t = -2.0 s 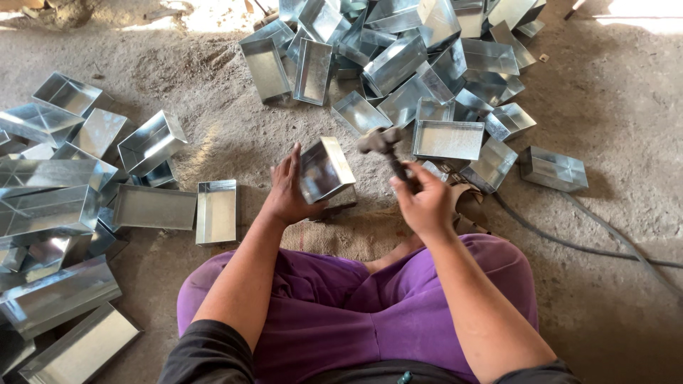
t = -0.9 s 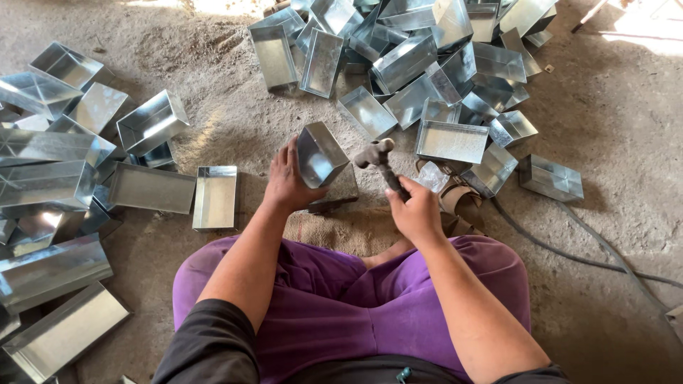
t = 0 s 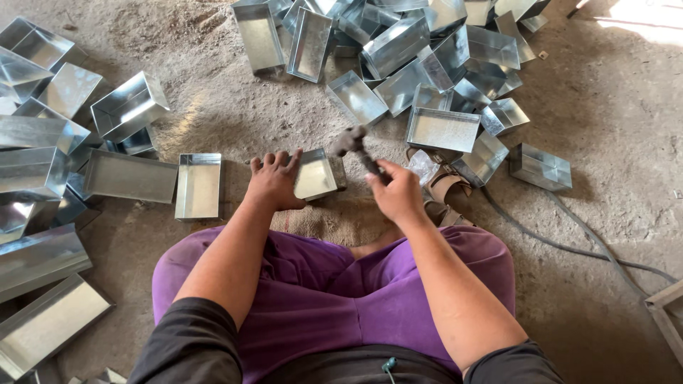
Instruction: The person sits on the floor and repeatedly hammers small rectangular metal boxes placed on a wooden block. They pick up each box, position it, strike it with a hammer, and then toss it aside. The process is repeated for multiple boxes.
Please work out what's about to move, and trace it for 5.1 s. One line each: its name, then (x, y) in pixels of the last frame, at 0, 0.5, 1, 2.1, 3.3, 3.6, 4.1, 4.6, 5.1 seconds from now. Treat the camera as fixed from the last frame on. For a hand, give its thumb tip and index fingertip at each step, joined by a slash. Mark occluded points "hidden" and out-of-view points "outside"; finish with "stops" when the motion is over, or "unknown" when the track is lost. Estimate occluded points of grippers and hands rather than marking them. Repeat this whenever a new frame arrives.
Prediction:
ball-peen hammer: (364, 158) (343, 160) (361, 170) (352, 197) (365, 162) (366, 172) (365, 174) (365, 175) (372, 178)
small rectangular metal box: (312, 175) (311, 179) (292, 170) (376, 67) stops
small rectangular metal box: hidden hidden hidden hidden outside outside (42, 253) (128, 228) (128, 228)
small rectangular metal box: hidden hidden hidden hidden hidden hidden (121, 267) (202, 190) (202, 190)
left hand: (303, 209)/(298, 147) (300, 210)/(299, 149) (291, 209)/(275, 146) (220, 242)/(201, 228) (211, 352)/(202, 338) (207, 369)/(196, 344) (115, 260)/(62, 224) (166, 288)/(130, 268) (135, 382)/(129, 377)
right hand: (370, 180)/(374, 167) (348, 177)/(351, 170) (356, 179)/(362, 177) (344, 207)/(351, 195) (363, 182)/(371, 178) (365, 190)/(367, 170) (363, 195)/(369, 180) (364, 195)/(364, 164) (365, 189)/(370, 189)

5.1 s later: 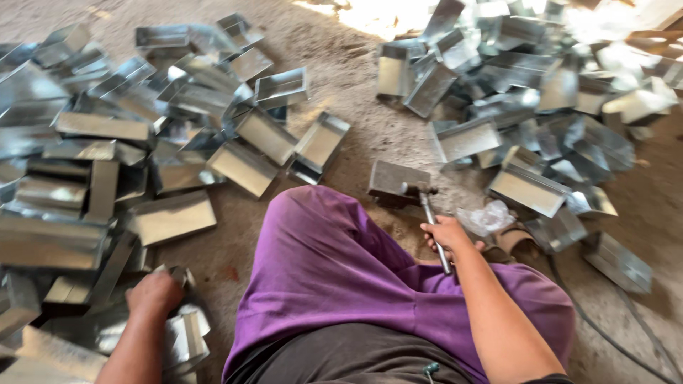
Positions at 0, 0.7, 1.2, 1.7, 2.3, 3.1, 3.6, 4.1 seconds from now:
ball-peen hammer: (431, 219) (492, 301) (482, 310) (470, 294) (455, 270) (466, 288) (459, 282) (445, 255)
small rectangular metal box: (176, 284) (163, 279) (183, 272) (203, 265) (230, 244) (175, 254) (210, 224) (385, 144)
left hand: (172, 287)/(167, 282) (163, 286)/(154, 284) (159, 297)/(152, 288) (200, 270)/(190, 263) (226, 248)/(215, 243) (171, 264)/(159, 260) (205, 229)/(198, 225) (364, 178)/(367, 173)
right hand: (421, 225)/(425, 227) (468, 301)/(467, 306) (462, 300)/(461, 310) (449, 287)/(452, 301) (435, 271)/(443, 276) (447, 279)/(454, 288) (439, 280)/(446, 286) (428, 261)/(431, 261)

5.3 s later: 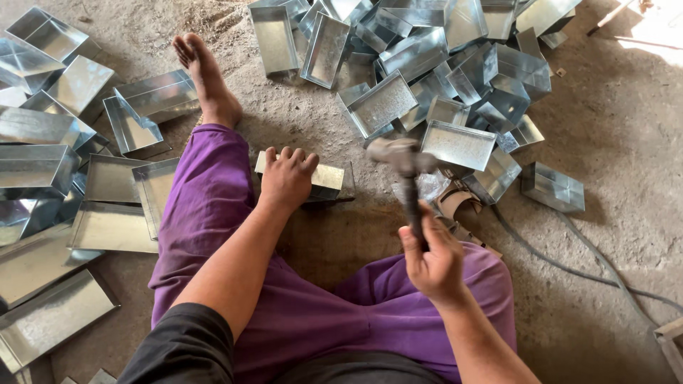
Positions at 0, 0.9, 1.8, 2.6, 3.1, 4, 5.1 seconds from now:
ball-peen hammer: (411, 194) (461, 147) (381, 190) (384, 200) (365, 206) (543, 231) (402, 222)
small rectangular metal box: (304, 176) (332, 178) (302, 180) (299, 186) (308, 177) (298, 199) (307, 176)
left hand: (304, 169)/(310, 165) (312, 178)/(312, 165) (302, 175)/(314, 168) (312, 184)/(301, 155) (311, 209)/(303, 149) (314, 185)/(279, 161) (321, 204)/(304, 151)
right hand: (405, 231)/(417, 204) (423, 194)/(431, 170) (383, 214)/(389, 194) (382, 224)/(391, 207) (372, 226)/(375, 208) (474, 242)/(497, 218) (397, 230)/(395, 236)

